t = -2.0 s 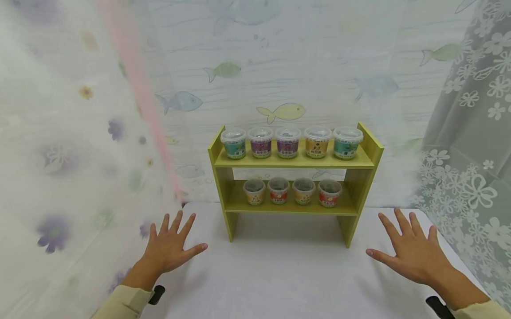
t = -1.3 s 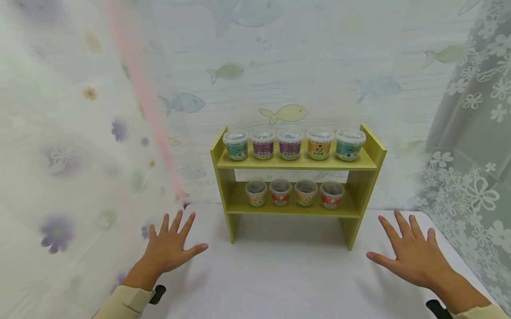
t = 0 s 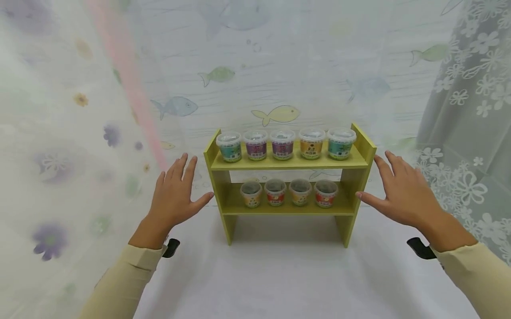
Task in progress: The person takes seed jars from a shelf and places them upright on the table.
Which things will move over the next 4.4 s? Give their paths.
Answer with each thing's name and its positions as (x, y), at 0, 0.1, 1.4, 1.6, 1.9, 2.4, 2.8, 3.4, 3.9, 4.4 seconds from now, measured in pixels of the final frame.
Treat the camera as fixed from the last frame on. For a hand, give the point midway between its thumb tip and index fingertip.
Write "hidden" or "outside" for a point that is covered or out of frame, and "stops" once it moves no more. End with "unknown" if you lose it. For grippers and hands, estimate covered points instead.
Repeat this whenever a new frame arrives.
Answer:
seed jar with teal label: (340, 144) (340, 144) (340, 144) (340, 144) (339, 144) (341, 145) (342, 147) (342, 148) (336, 152) (311, 177)
left hand: (202, 176) (202, 173) (218, 160) (220, 164) (222, 166) stops
right hand: (364, 176) (365, 173) (343, 132) (340, 133) (339, 136) (336, 134) (337, 137) (338, 138) (331, 144) (306, 171)

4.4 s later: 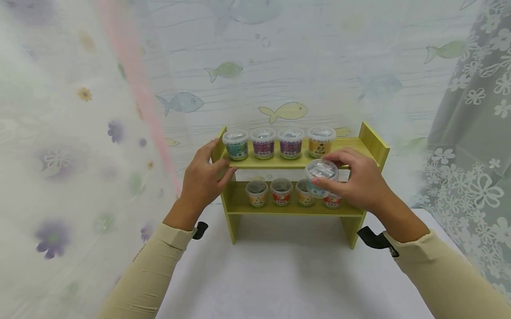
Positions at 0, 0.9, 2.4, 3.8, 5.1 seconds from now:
seed jar with teal label: (321, 178) (284, 219) (242, 263) (238, 271) (238, 271)
right hand: (316, 171) (277, 216) (236, 261) (232, 260) (265, 216)

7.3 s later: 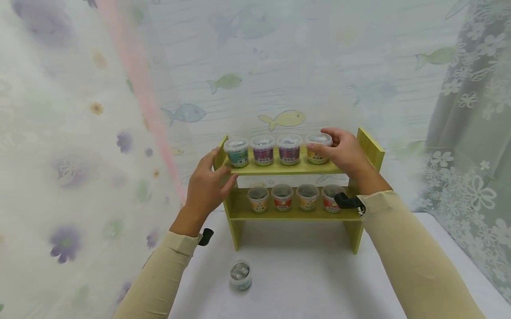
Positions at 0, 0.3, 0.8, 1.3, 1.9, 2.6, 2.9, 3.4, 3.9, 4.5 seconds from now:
seed jar with yellow label: (318, 148) (318, 149) (318, 149) (319, 151) (321, 155) (319, 162) (317, 169) (302, 193) (288, 221) (274, 251)
right hand: (313, 137) (311, 138) (310, 138) (312, 141) (313, 145) (311, 153) (307, 162) (295, 187) (281, 219) (267, 247)

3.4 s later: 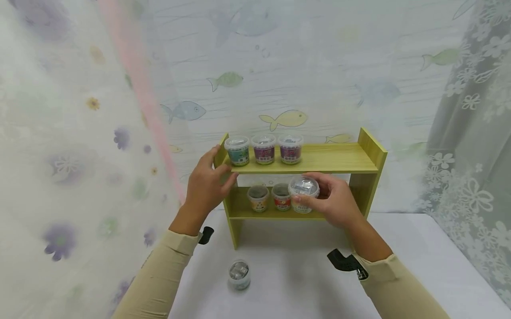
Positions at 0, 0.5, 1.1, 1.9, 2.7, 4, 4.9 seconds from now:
seed jar with yellow label: (303, 193) (289, 221) (273, 251) (264, 271) stops
right hand: (296, 187) (282, 219) (267, 247) (257, 268) stops

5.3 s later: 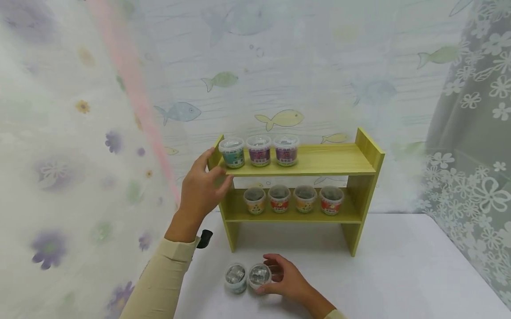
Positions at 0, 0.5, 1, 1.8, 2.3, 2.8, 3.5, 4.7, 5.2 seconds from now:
right hand: (259, 269) (267, 247) (274, 218) (279, 190) (283, 177) (290, 163) (291, 146) stops

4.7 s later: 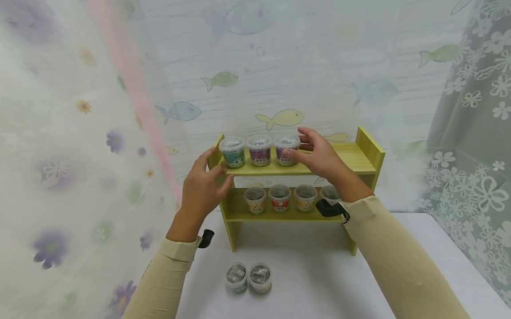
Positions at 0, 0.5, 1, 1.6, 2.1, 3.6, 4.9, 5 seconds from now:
seed jar with purple label: (287, 151) (287, 150) (287, 150) (288, 150) (287, 151) (290, 157) (299, 188) (298, 194)
right hand: (288, 140) (288, 142) (288, 142) (287, 140) (285, 139) (289, 146) (297, 180) (297, 185)

